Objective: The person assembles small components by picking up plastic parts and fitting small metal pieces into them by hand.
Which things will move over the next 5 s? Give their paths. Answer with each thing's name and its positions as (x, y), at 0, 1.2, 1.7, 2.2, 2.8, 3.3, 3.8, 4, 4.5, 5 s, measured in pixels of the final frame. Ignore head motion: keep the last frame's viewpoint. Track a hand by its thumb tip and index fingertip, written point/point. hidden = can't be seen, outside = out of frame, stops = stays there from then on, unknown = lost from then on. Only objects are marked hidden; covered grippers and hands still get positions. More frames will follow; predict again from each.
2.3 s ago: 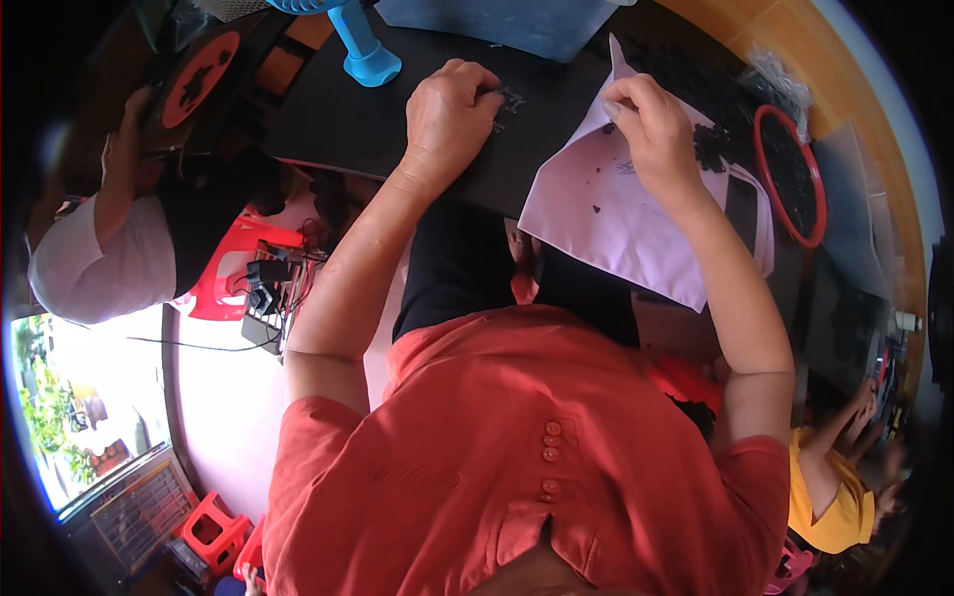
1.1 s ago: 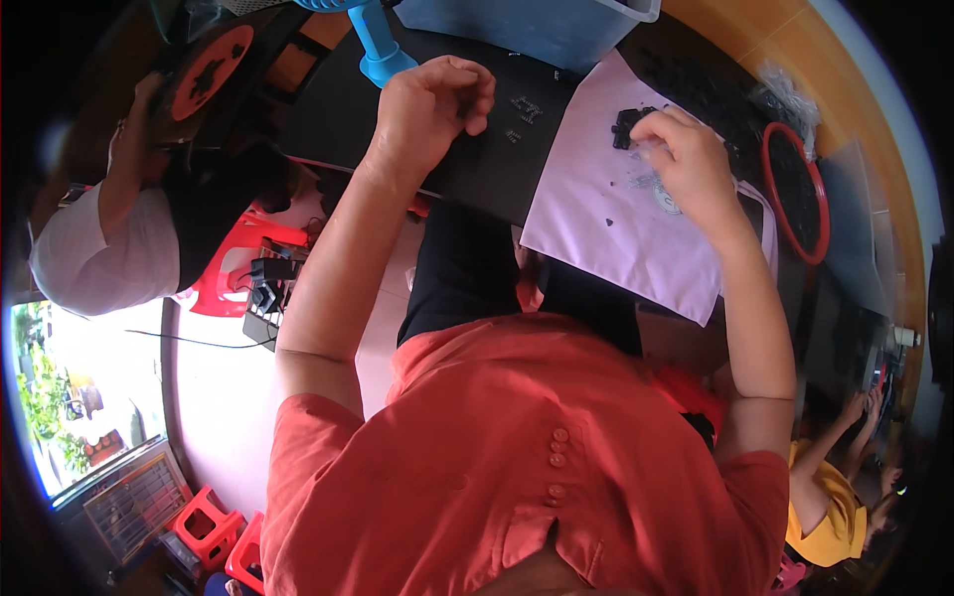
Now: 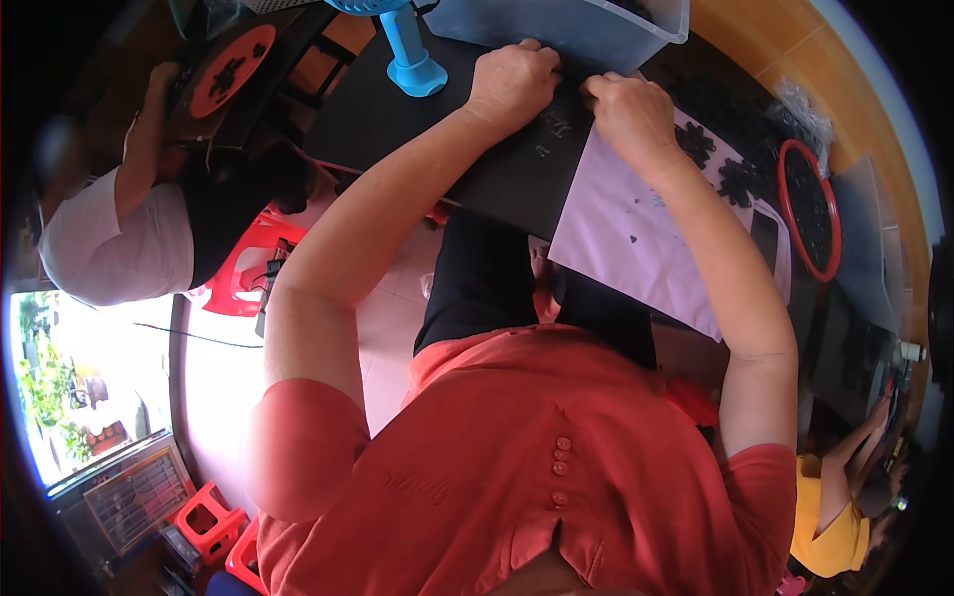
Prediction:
left hand: (555, 77)/(552, 69) (520, 67)/(516, 58) (514, 64)/(503, 55) (521, 58)/(507, 54) (523, 60)/(512, 57) (515, 59)/(508, 55) (537, 48)/(529, 46) (591, 78)/(585, 75) (617, 167)/(610, 146) (557, 143)/(540, 118)
right hand: (594, 96)/(591, 93) (677, 161)/(665, 149) (551, 126)/(558, 116) (557, 115)/(551, 110) (559, 119)/(559, 114) (571, 114)/(576, 109) (566, 118)/(563, 112) (615, 125)/(606, 115) (657, 141)/(644, 132) (566, 104)/(566, 102)

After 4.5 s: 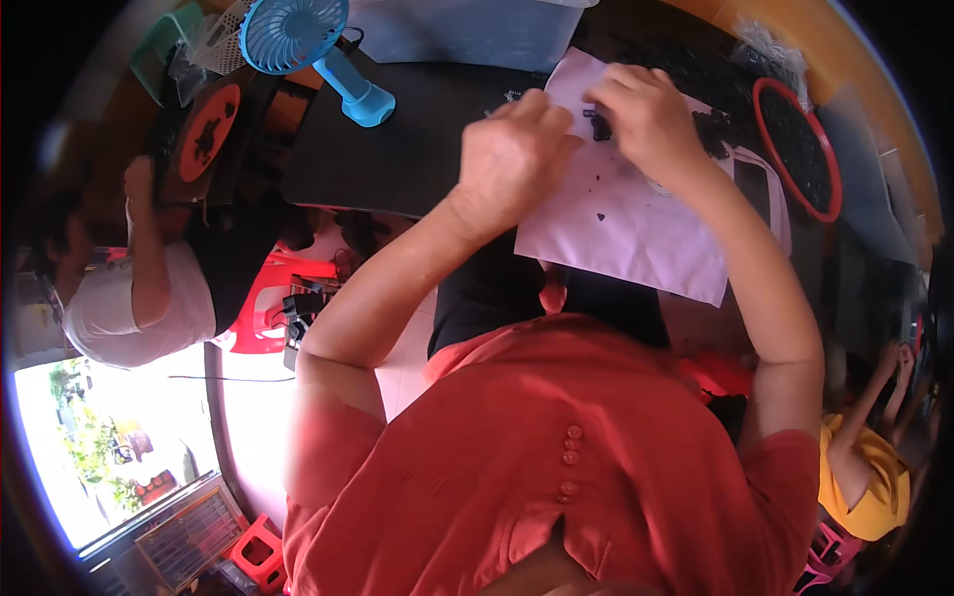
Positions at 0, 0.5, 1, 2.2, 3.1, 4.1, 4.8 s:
left hand: (574, 147)/(561, 129) (516, 137)/(493, 117) (505, 130)/(491, 109) (488, 126)/(480, 112) (608, 142)/(606, 126) (465, 136)/(458, 133) (585, 185)/(579, 171)
right hand: (612, 112)/(596, 105) (518, 97)/(518, 95) (527, 98)/(515, 94) (665, 111)/(655, 105) (679, 133)/(680, 129) (506, 90)/(495, 85) (504, 76)/(495, 75)

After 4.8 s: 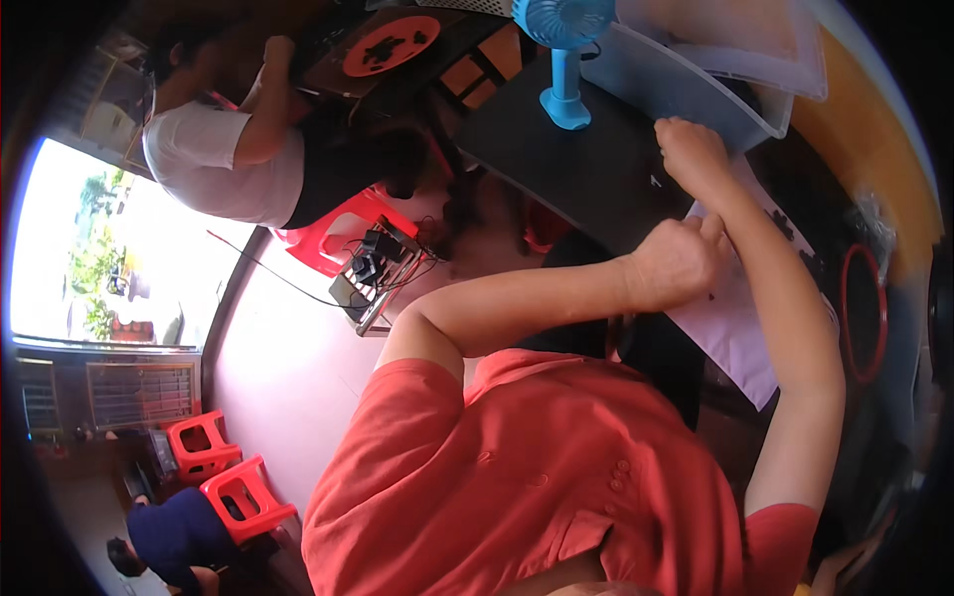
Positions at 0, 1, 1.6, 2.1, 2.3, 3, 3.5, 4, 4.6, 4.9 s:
small black plastic part: hidden hidden hidden hidden hidden (747, 239) (728, 240) (702, 243) (727, 240) (730, 244)
left hand: (705, 265)/(706, 251) (647, 179)/(645, 168) (647, 178)/(648, 170) (644, 173)/(647, 166) (649, 175)/(649, 166) (740, 244)/(741, 229) (745, 206)/(756, 224) (708, 218)/(714, 202) (724, 248)/(723, 235) (727, 249)/(725, 238)
right hand: (674, 145)/(667, 140) (765, 243)/(761, 236) (708, 249)/(703, 246) (736, 256)/(735, 248) (772, 257)/(768, 250) (757, 299)/(757, 291) (771, 274)/(770, 265) (751, 249)/(748, 243) (752, 260)/(749, 251) (754, 255)/(753, 249)

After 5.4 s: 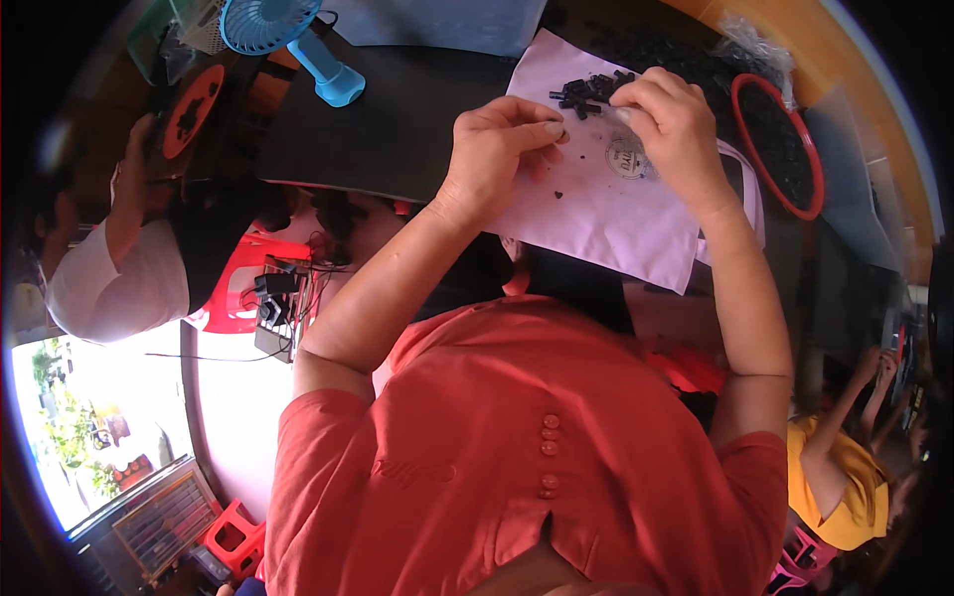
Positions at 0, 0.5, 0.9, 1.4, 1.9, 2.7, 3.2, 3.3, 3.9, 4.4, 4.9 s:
small black plastic part: (559, 125) (559, 132) (561, 132) (580, 133) (579, 146) (569, 140) (566, 145) stops
left hand: (557, 126)/(560, 120) (563, 141)/(562, 131) (565, 142)/(567, 133) (581, 144)/(579, 137) (577, 156)/(575, 144) (569, 150)/(572, 142) (565, 154)/(569, 145) stops
right hand: (625, 111)/(619, 109) (610, 136)/(604, 132) (606, 137)/(599, 130) (604, 132)/(594, 121) (597, 141)/(580, 120) (703, 96)/(702, 85) (691, 97)/(682, 92) (681, 95)/(670, 89) (660, 83)/(651, 74) (706, 133)/(700, 122) (684, 146)/(683, 136)

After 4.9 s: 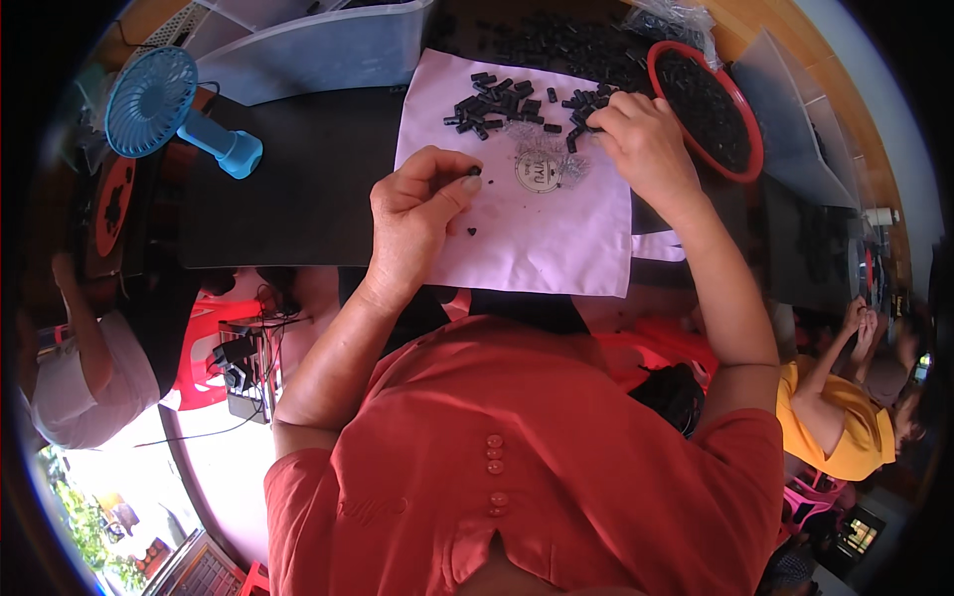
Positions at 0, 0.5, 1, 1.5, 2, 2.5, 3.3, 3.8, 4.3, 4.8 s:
small black plastic part: (473, 171) (476, 169) (478, 164) (494, 144) (496, 146) (497, 149) (492, 144) (491, 151) (488, 124) hidden
left hand: (473, 183)/(477, 172) (475, 180)/(479, 169) (479, 175)/(480, 161) (492, 156)/(494, 145) (493, 159)/(493, 147) (493, 160)/(494, 153) (487, 152)/(493, 150) (486, 159)/(489, 157) (478, 128)/(479, 129) (430, 75)/(429, 63)
right hand: (603, 134)/(600, 124) (603, 129)/(590, 119) (600, 123)/(591, 114) (512, 128)/(499, 116) (514, 134)/(492, 118) (521, 139)/(489, 124) (503, 156)/(491, 128) (500, 163)/(489, 138) (495, 157)/(507, 115) (602, 66)/(610, 51)

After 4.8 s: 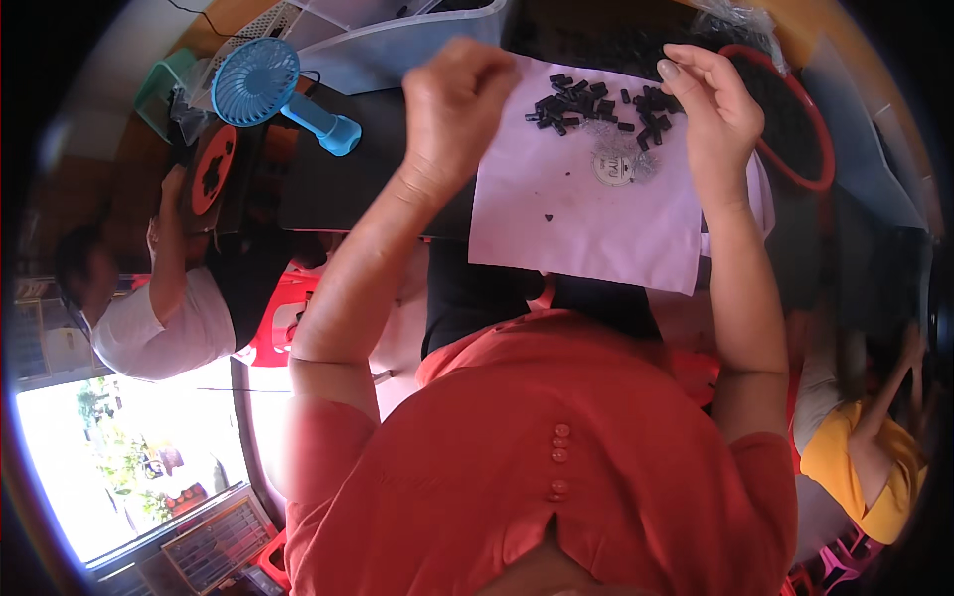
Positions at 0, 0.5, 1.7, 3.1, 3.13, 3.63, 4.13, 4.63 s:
small black plastic part: hidden hidden hidden (588, 106) (585, 106) (547, 137) (576, 130) (559, 128)
small metal pin: hidden hidden (617, 86) (593, 109) (591, 110) (587, 115) (574, 117) (572, 116)
left hand: (507, 73)/(505, 63) (553, 142)/(562, 130) (568, 142)/(573, 136) (577, 109)/(582, 124) (573, 109)/(575, 123) (543, 143)/(539, 131) (574, 141)/(575, 134) (560, 134)/(557, 128)
right hand: (662, 66)/(668, 51) (648, 74)/(647, 59) (627, 88)/(625, 78) (600, 117)/(593, 106) (600, 116)/(595, 107) (598, 118)/(595, 113) (591, 121)/(587, 112) (588, 118)/(590, 109)

